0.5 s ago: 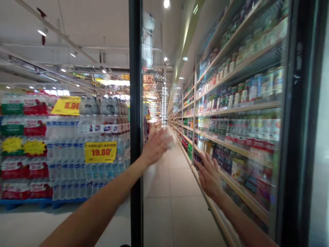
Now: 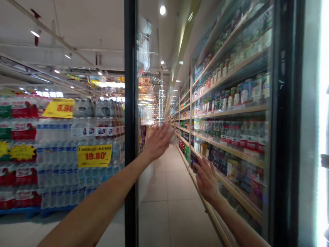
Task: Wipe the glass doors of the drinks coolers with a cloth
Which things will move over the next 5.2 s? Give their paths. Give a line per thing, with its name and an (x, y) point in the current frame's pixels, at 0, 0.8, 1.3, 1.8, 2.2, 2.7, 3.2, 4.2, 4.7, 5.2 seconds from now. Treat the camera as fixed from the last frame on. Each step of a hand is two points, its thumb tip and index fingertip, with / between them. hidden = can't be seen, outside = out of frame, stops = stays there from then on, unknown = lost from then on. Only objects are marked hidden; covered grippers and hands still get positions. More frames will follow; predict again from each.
small white cloth: (169, 134) (188, 170) (192, 157) (188, 142) (193, 159) (188, 143) (181, 141) (224, 143) (232, 137) (233, 133)
left hand: (168, 143)/(174, 133) (183, 172)/(195, 167) (189, 162)/(198, 155) (188, 151)/(195, 141) (191, 165)/(200, 157) (190, 154)/(195, 144) (173, 158)/(165, 139) stops
right hand: (199, 175)/(194, 164) (208, 171)/(208, 159) (209, 172)/(208, 161) unknown

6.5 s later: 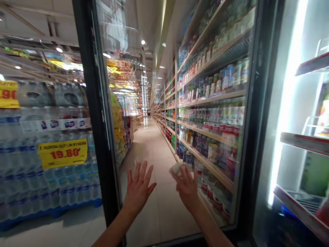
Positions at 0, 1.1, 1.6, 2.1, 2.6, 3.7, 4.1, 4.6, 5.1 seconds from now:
small white cloth: (180, 171) (206, 157) (215, 150) (208, 151) (150, 164) (175, 79) (196, 83) (183, 91) (175, 93)
left hand: (152, 179)/(153, 166) (158, 184)/(154, 170) (156, 182)/(154, 170) (157, 183)/(154, 169) (136, 181)/(131, 168) (141, 99)/(135, 84) stops
right hand: (181, 181)/(173, 174) (201, 164)/(200, 154) (211, 158)/(208, 148) (207, 159)/(201, 151) (151, 180)/(141, 176) (178, 94)/(171, 85) (198, 95)/(193, 85) (188, 102)/(180, 93) (177, 105)/(170, 95)

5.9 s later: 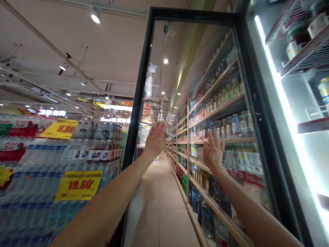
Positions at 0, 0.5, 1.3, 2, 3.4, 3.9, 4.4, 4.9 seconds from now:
small white cloth: (162, 128) (157, 119) (195, 131) (240, 147) (207, 158) (179, 141) (160, 154) (175, 174)
left hand: (165, 135)/(166, 125) (164, 129)/(165, 121) (194, 140)/(200, 132) (240, 154)/(245, 150) (204, 167)/(213, 164) (177, 155)/(184, 148) (156, 163)/(165, 156) (168, 176)/(179, 174)
right hand: (205, 143)/(207, 131) (206, 147)/(206, 137) (227, 152)/(227, 139) (257, 153)/(257, 141) (229, 156)/(227, 145) (212, 153)/(210, 141) (201, 154)/(199, 142) (204, 155)/(201, 143)

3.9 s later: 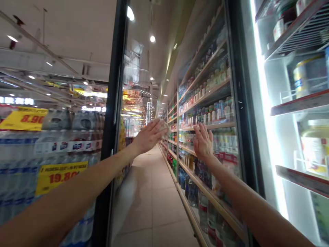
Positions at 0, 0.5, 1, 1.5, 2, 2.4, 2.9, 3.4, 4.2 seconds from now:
small white cloth: (162, 128) (142, 142) (158, 160) (169, 129) (191, 146) (203, 146) (224, 165) (219, 163) (170, 163)
left hand: (160, 142)/(168, 135) (138, 151)/(147, 143) (151, 163)/(162, 160) (169, 143)/(176, 135) (188, 155)/(197, 150) (202, 153)/(209, 150) (221, 171)/(225, 169) (215, 169)/(222, 168) (164, 173)/(175, 169)
right hand: (194, 138)/(193, 127) (184, 140)/(182, 129) (186, 140)/(184, 129) (198, 144)/(197, 133) (212, 147)/(212, 136) (224, 150)/(223, 140) (238, 155)/(237, 144) (237, 159)/(236, 148) (204, 154)/(203, 142)

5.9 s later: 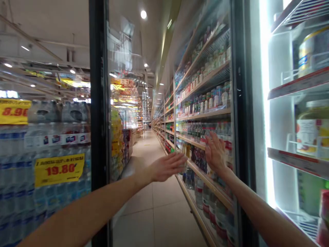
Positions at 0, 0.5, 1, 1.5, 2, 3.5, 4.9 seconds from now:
small white cloth: (181, 163) (197, 166) (217, 146) (207, 159) (163, 182) (143, 121) (178, 102)
left hand: (174, 170)/(185, 167) (192, 170)/(200, 169) (214, 158)/(221, 155) (202, 173)/(210, 169) (158, 186)/(168, 182) (140, 126)/(144, 116) (182, 112)/(185, 104)
right hand: (207, 148)/(204, 136) (218, 151)/(216, 139) (239, 156)/(239, 144) (226, 160)/(226, 148) (199, 158)/(198, 146) (194, 131)/(194, 120) (213, 125)/(214, 114)

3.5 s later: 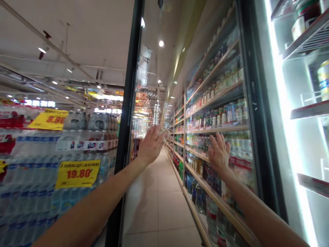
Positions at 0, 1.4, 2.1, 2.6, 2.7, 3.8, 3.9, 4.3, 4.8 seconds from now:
small white cloth: (161, 134) (194, 117) (220, 128) (216, 138) (214, 133) (193, 122) (209, 118) (174, 116) (148, 117)
left hand: (159, 138)/(163, 129) (198, 127)/(201, 120) (221, 138)/(225, 132) (194, 145)/(191, 131) (179, 141)/(175, 127) (167, 140)/(164, 127) (166, 141)/(164, 128) (154, 132)/(153, 120) (138, 128)/(137, 114)
right hand: (210, 147)/(210, 136) (230, 142)/(231, 131) (244, 144)/(245, 133) (208, 143)/(210, 132) (209, 143)/(207, 134) (193, 132)/(187, 123) (208, 126)/(207, 117) (178, 126)/(173, 117) (154, 125)/(146, 116)

